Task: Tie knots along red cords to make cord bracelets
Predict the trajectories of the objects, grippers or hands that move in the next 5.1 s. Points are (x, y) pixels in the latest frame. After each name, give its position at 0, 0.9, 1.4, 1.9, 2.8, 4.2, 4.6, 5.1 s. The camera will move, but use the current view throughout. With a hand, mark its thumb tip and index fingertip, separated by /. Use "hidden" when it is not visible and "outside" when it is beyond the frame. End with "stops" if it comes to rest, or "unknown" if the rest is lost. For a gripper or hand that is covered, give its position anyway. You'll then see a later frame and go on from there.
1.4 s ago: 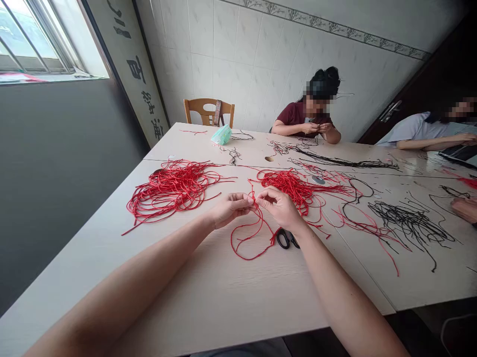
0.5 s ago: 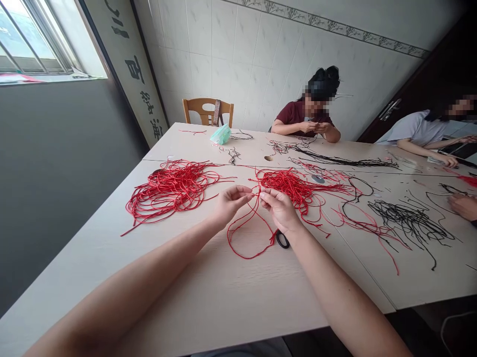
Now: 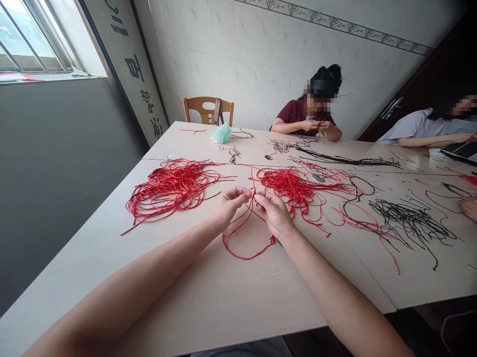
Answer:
left hand: (251, 194)/(250, 196) (252, 197)/(251, 194) (250, 193)/(249, 196) (247, 190)/(246, 195) (250, 193)/(255, 200) (261, 206)/(259, 210) (261, 207)/(258, 211) (254, 198)/(253, 205)
right hand: (257, 196)/(256, 196) (257, 196)/(258, 199) (256, 196)/(256, 200) (256, 197)/(256, 200) (255, 199)/(256, 203) (261, 200)/(262, 205) (261, 203)/(260, 204) (261, 200)/(259, 200)

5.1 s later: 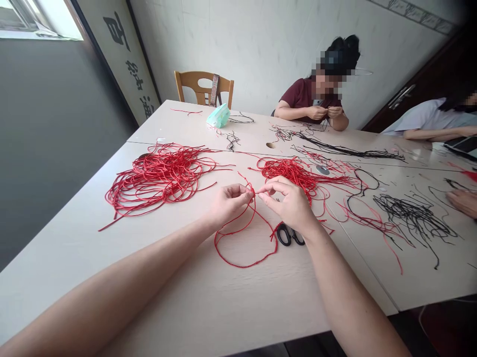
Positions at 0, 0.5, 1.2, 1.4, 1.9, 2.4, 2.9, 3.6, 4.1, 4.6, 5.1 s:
red knotted cord loop: (247, 227) (248, 226) (246, 227) (245, 225) (247, 227) (248, 223) (248, 219) (249, 219) (251, 220) (253, 219) (255, 219)
left hand: (255, 192)/(253, 200) (254, 193)/(256, 202) (253, 194)/(252, 198) (252, 191)/(251, 197) (253, 195)/(254, 199) (252, 191)/(251, 193) (254, 191)/(252, 191) (254, 190)/(254, 188) (252, 191)/(251, 192) (250, 192)/(253, 195) (253, 193)/(253, 195)

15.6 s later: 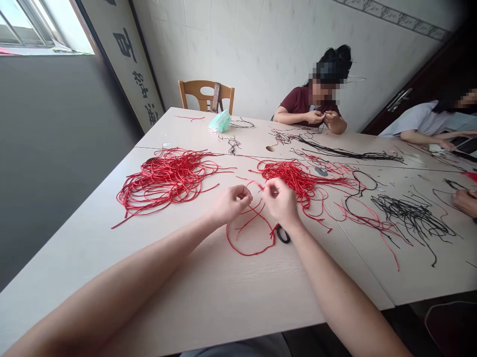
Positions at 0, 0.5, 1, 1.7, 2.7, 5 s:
red knotted cord loop: (250, 219) (253, 211) (252, 211) (250, 208) (236, 212) (227, 217)
left hand: (253, 197)/(251, 202) (256, 192)/(256, 196) (253, 192)/(252, 199) (253, 190)/(254, 194) (238, 176)/(239, 179) (235, 179)/(234, 186)
right hand: (269, 188)/(268, 189) (262, 191)/(260, 192) (265, 189)/(263, 191) (261, 189)/(260, 192) (243, 199)/(242, 203) (238, 160)/(234, 164)

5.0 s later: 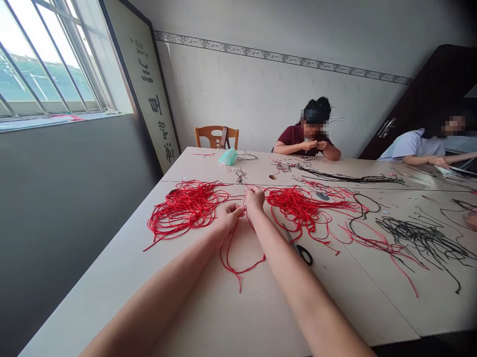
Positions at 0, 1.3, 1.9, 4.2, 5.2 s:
red knotted cord loop: (240, 241) (250, 204) (216, 154) (212, 169) (212, 169)
left hand: (246, 206)/(245, 211) (242, 203)/(245, 208) (250, 211)/(253, 215) (261, 207)/(263, 209) (254, 215)/(280, 213)
right hand: (247, 189)/(243, 192) (259, 179)/(261, 184) (215, 123)/(216, 127) unknown

